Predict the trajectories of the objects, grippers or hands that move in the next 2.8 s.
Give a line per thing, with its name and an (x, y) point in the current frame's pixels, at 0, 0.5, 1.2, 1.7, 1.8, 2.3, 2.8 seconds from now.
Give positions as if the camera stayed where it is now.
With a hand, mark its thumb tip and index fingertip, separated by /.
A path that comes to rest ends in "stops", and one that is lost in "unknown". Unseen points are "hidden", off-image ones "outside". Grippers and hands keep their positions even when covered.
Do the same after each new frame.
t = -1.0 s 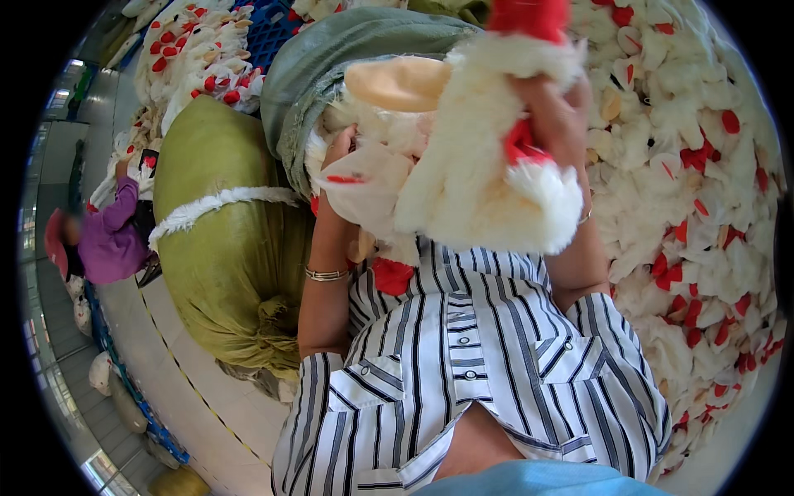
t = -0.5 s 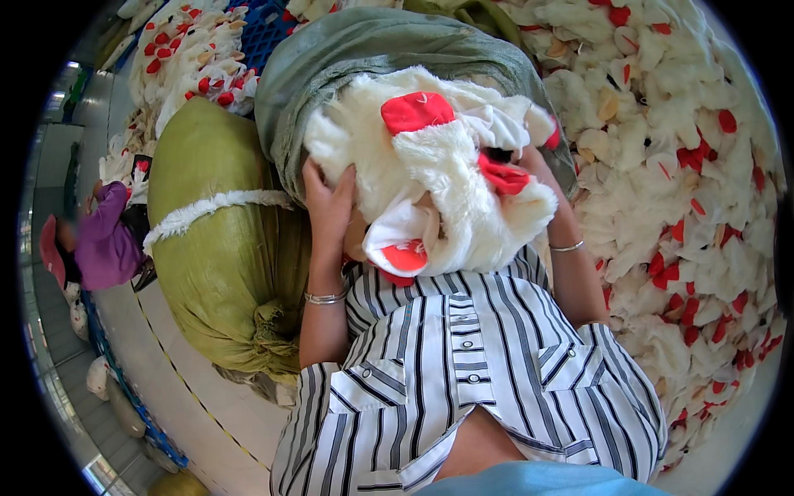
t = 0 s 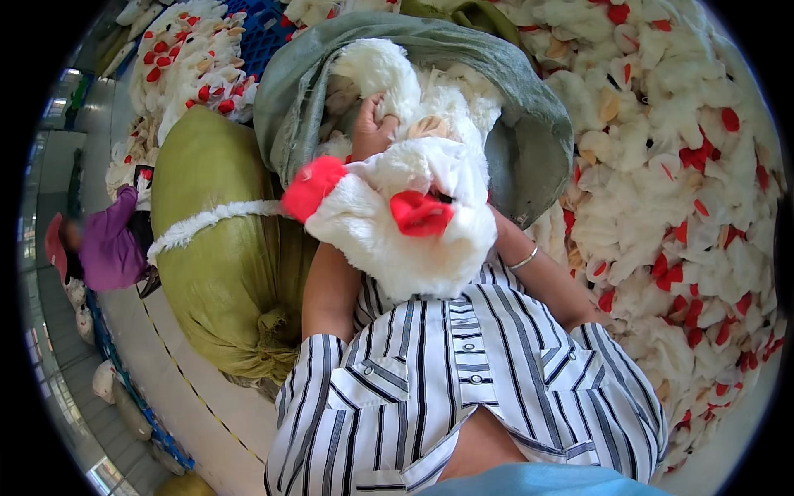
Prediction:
white plush lamb skin with red paws: (403, 217) (419, 221) (461, 167) (433, 181) (432, 180) (335, 91) (431, 134)
left hand: (395, 117)/(394, 96) (332, 151)/(342, 132) (420, 295)/(415, 273) (424, 161)/(401, 120) (404, 132)/(380, 94) (456, 108)/(520, 34) (395, 113)/(397, 87)
right hand: (438, 216)/(423, 194) (494, 181)/(504, 135) (528, 71)/(511, 66) (478, 71)/(444, 61) (478, 87)/(448, 61) (457, 96)/(449, 76) (503, 83)/(499, 61)

